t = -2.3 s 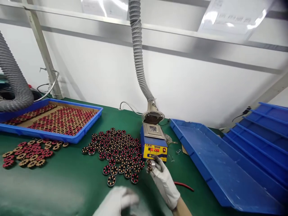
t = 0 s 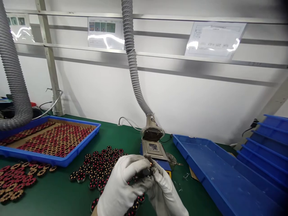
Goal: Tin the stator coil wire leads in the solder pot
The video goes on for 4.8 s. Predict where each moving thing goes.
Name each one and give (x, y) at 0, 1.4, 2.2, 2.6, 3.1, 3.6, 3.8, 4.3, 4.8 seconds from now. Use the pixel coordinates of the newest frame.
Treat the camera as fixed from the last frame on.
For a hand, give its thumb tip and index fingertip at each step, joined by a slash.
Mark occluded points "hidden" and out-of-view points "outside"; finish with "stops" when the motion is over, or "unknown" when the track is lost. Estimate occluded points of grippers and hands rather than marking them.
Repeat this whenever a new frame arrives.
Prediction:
stator with copper-colored windings: (147, 170) (140, 173) (140, 174) (147, 171) (141, 178) (141, 174) (143, 177) (148, 169) (147, 173)
left hand: (143, 175)/(149, 163) (134, 168)/(138, 168) (133, 170)/(139, 166) (147, 185)/(147, 165) (134, 167)/(138, 171) (133, 173)/(139, 173) (124, 162)/(127, 160) (132, 166)/(135, 161) (137, 165)/(137, 154)
right hand: (152, 168)/(148, 157) (146, 171)/(142, 163) (148, 172)/(145, 162) (154, 167)/(147, 162) (149, 176)/(140, 165) (150, 174)/(144, 162) (152, 177)/(146, 164) (145, 177)/(151, 164) (144, 180)/(151, 173)

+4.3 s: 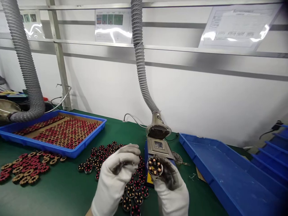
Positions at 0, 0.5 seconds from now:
left hand: (139, 163)/(142, 158) (144, 162)/(144, 152)
right hand: (151, 175)/(158, 162) (150, 178)/(158, 171)

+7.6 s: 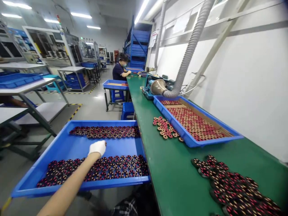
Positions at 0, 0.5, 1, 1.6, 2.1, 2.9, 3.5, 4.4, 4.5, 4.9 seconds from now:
left hand: (109, 145)/(105, 146) (89, 138)/(86, 137) outside unknown

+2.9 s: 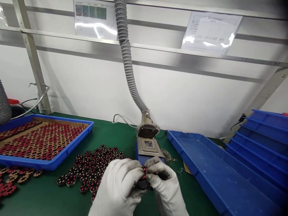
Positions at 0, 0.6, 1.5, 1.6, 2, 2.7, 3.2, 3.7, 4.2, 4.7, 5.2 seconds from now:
stator with red windings: (143, 178) (141, 169) (134, 171) (136, 170) (137, 170) (139, 171) (134, 174) (136, 174) (138, 177) (142, 168) (141, 175)
left hand: (138, 183)/(144, 173) (138, 176)/(142, 163) (123, 165)/(128, 157) (131, 174)/(136, 166) (131, 177)/(137, 165) (140, 187)/(137, 163) (122, 164)/(125, 168) (115, 160)/(119, 160) (112, 164)/(115, 162) (121, 171)/(123, 162) (128, 164)/(127, 152)
right hand: (145, 177)/(148, 176) (142, 168)/(140, 156) (136, 170)/(132, 159) (137, 169)/(134, 158) (138, 173)/(136, 161) (146, 163)/(134, 160) (142, 169)/(134, 164) (143, 174)/(135, 164) (145, 178)/(140, 165) (137, 175)/(150, 161) (133, 176)/(148, 175)

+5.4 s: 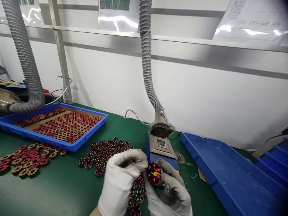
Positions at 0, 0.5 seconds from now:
left hand: (142, 164)/(144, 156) (137, 151)/(135, 143)

